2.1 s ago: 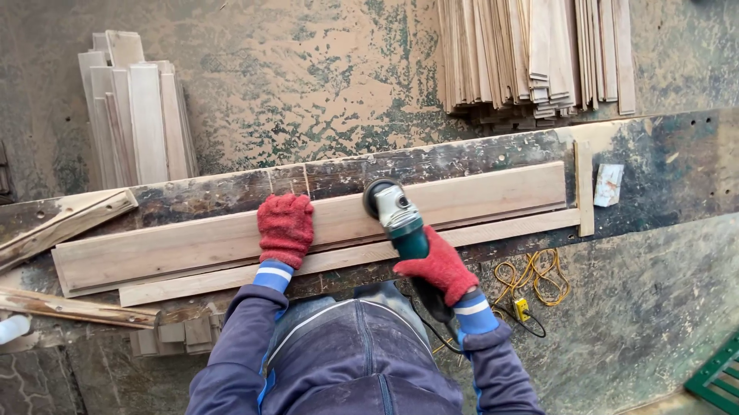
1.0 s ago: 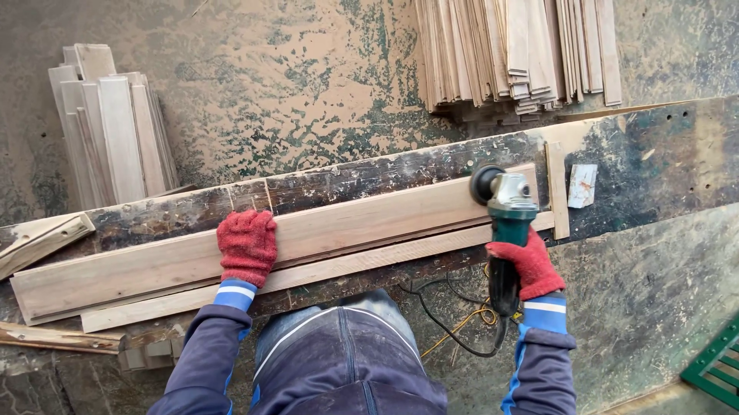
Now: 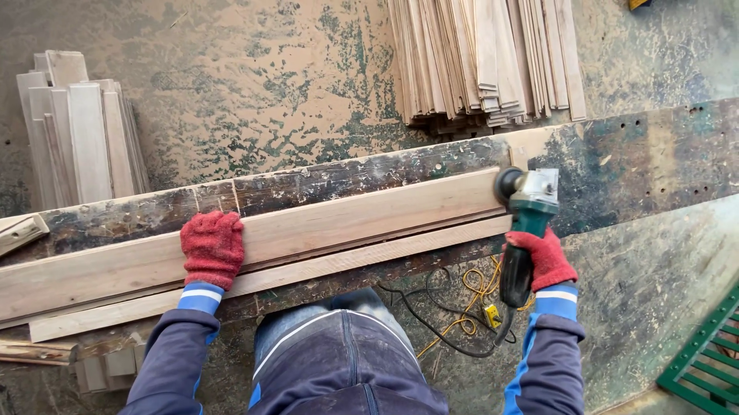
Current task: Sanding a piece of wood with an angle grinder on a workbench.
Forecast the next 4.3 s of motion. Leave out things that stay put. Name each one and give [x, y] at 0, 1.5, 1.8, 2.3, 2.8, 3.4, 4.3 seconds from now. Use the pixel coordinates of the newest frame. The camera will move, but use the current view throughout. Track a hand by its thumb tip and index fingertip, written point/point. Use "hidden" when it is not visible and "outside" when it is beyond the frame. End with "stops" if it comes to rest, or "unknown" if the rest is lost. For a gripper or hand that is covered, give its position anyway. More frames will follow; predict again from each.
green angle grinder: [528, 221] [478, 243] [407, 264] [527, 226] [524, 223] [485, 222] [502, 222]
right hand: [504, 241]/[516, 226] [454, 264]/[469, 240] [389, 295]/[403, 260] [502, 247]/[514, 232] [498, 239]/[514, 224] [464, 243]/[474, 219] [478, 239]/[491, 223]

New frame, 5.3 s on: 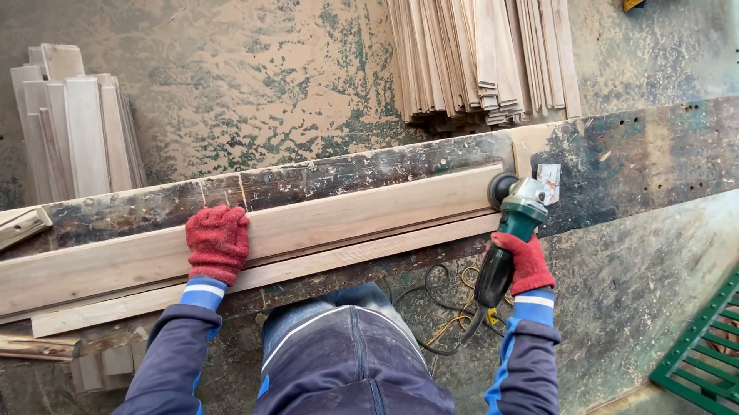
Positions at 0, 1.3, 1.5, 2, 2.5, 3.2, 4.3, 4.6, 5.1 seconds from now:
green angle grinder: [516, 228] [511, 211] [459, 228] [355, 263] [349, 279] [396, 269] [311, 266] [269, 284] [329, 271]
long grooved wooden plank: [251, 237] [251, 238] [250, 237] [247, 243] [231, 247] stops
left hand: [243, 216]/[237, 223] [247, 215]/[239, 222] [249, 215]/[241, 222] [243, 223]/[235, 224] [209, 235]/[205, 225] [193, 235]/[199, 224] [172, 259]/[202, 219] stops
right hand: [489, 241]/[503, 229] [487, 227]/[499, 213] [436, 249]/[447, 223] [335, 295]/[353, 255] [323, 303]/[345, 276] [369, 286]/[387, 268] [286, 288]/[308, 262] [241, 315]/[270, 280] [302, 292]/[323, 270]

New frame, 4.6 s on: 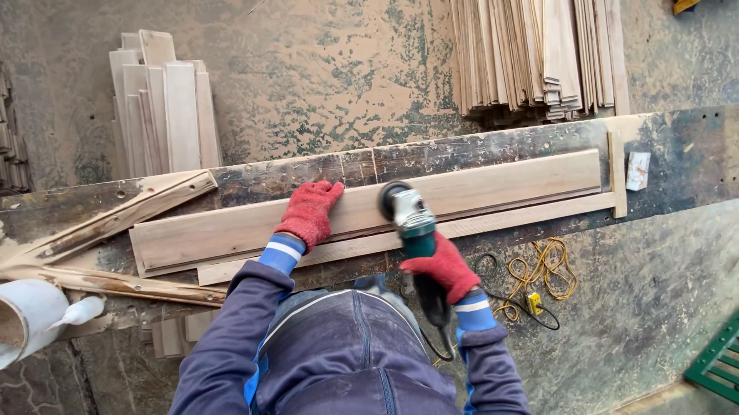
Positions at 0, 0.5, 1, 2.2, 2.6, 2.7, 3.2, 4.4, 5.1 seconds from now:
green angle grinder: [418, 242] [466, 234] [477, 243] [406, 243] [536, 216] [538, 213] [484, 216] [415, 245] [383, 294]
left hand: [314, 224]/[338, 192] [314, 220]/[338, 191] [312, 218]/[337, 189] [310, 215]/[330, 188] [310, 213]/[332, 191] [310, 212]/[324, 193] [254, 204]/[253, 196] [253, 214]/[254, 204] [329, 301]/[335, 274]
right hand: [399, 268]/[413, 241] [442, 252]/[454, 235] [453, 260]/[468, 244] [389, 273]/[404, 242] [514, 229]/[522, 220] [518, 228]/[524, 220] [458, 230]/[470, 220] [380, 266]/[394, 247] [357, 327]/[369, 288]

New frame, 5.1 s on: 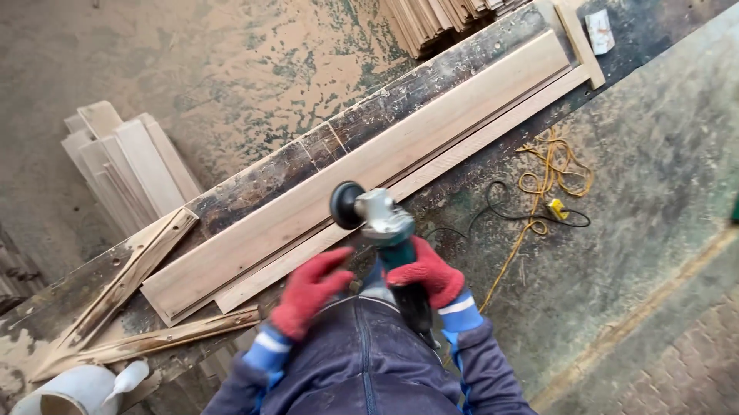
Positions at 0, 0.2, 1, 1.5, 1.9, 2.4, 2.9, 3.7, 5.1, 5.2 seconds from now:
green angle grinder: [396, 249] [467, 253] [650, 201] [674, 66] outside outside outside stops
folded white sandpaper: [599, 32] [599, 32] [599, 32] [599, 32] [599, 32] [599, 32] [593, 22] [502, 73] [545, 26] [470, 78]
long grooved wooden plank: [360, 175] [360, 175] [360, 175] [360, 175] [360, 175] [360, 175] [360, 175] [346, 189] [344, 192] [343, 195]
left hand: [346, 274]/[341, 248] [477, 269]/[467, 249] [674, 204]/[682, 171] [585, 85]/[569, 64] [580, 80]/[561, 67] [563, 88]/[541, 81] [449, 157]/[425, 154] [336, 174]/[299, 171] stops
right hand: [380, 287]/[379, 248] [462, 292]/[453, 258] [674, 229]/[627, 192] [675, 77]/[673, 70] [671, 9]/outside outside [586, 36]/[591, 20] [465, 114]/[484, 80] [515, 64]/[528, 39] [458, 119]/[465, 83]

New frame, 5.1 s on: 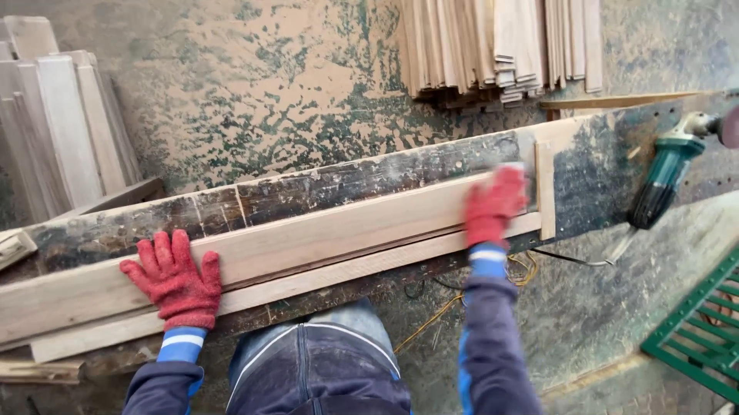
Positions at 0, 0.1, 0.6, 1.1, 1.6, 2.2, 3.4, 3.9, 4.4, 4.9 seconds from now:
folded white sandpaper: [510, 171] [411, 199] [418, 231] [362, 250] [399, 232] [507, 182] [478, 187] [512, 163] [526, 191] [492, 216]
right hand: [469, 194]/[492, 174] [382, 237]/[405, 200] [392, 254]/[428, 227] [357, 281]/[376, 242] [390, 255]/[404, 226] [466, 202]/[492, 181] [449, 202]/[486, 180] [480, 171]/[514, 160] [486, 199]/[524, 195] [463, 214]/[503, 212]

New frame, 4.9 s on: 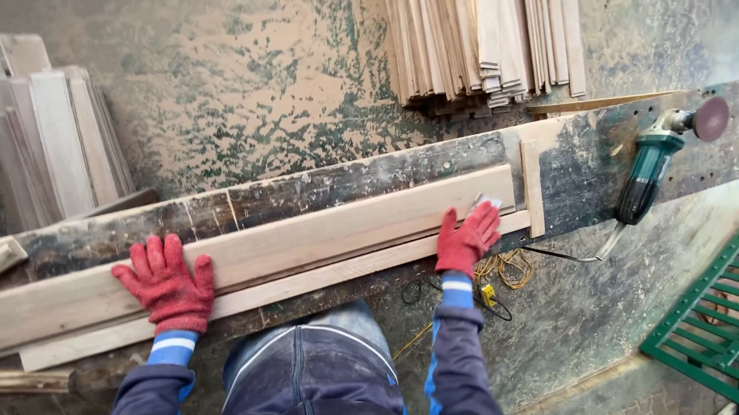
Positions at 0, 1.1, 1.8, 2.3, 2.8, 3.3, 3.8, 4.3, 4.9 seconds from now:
folded white sandpaper: [486, 204] [268, 248] [82, 304] [43, 304] [195, 243] [300, 243] [251, 263] [270, 236] [242, 259]
long grooved wooden plank: [233, 262] [247, 262] [144, 300] [81, 321] [95, 331] [152, 298] [162, 291] [156, 293] [143, 294]
left hand: [209, 259]/[172, 240] [165, 277]/[118, 268] outside outside outside outside outside outside outside
right hand: [457, 203]/[497, 200] [286, 293]/[274, 248] [100, 356]/[86, 304] [73, 353]/[47, 302] [196, 287]/[191, 243] [274, 270]/[293, 237] [247, 313]/[241, 268] [273, 256]/[272, 247] [232, 266]/[242, 270]

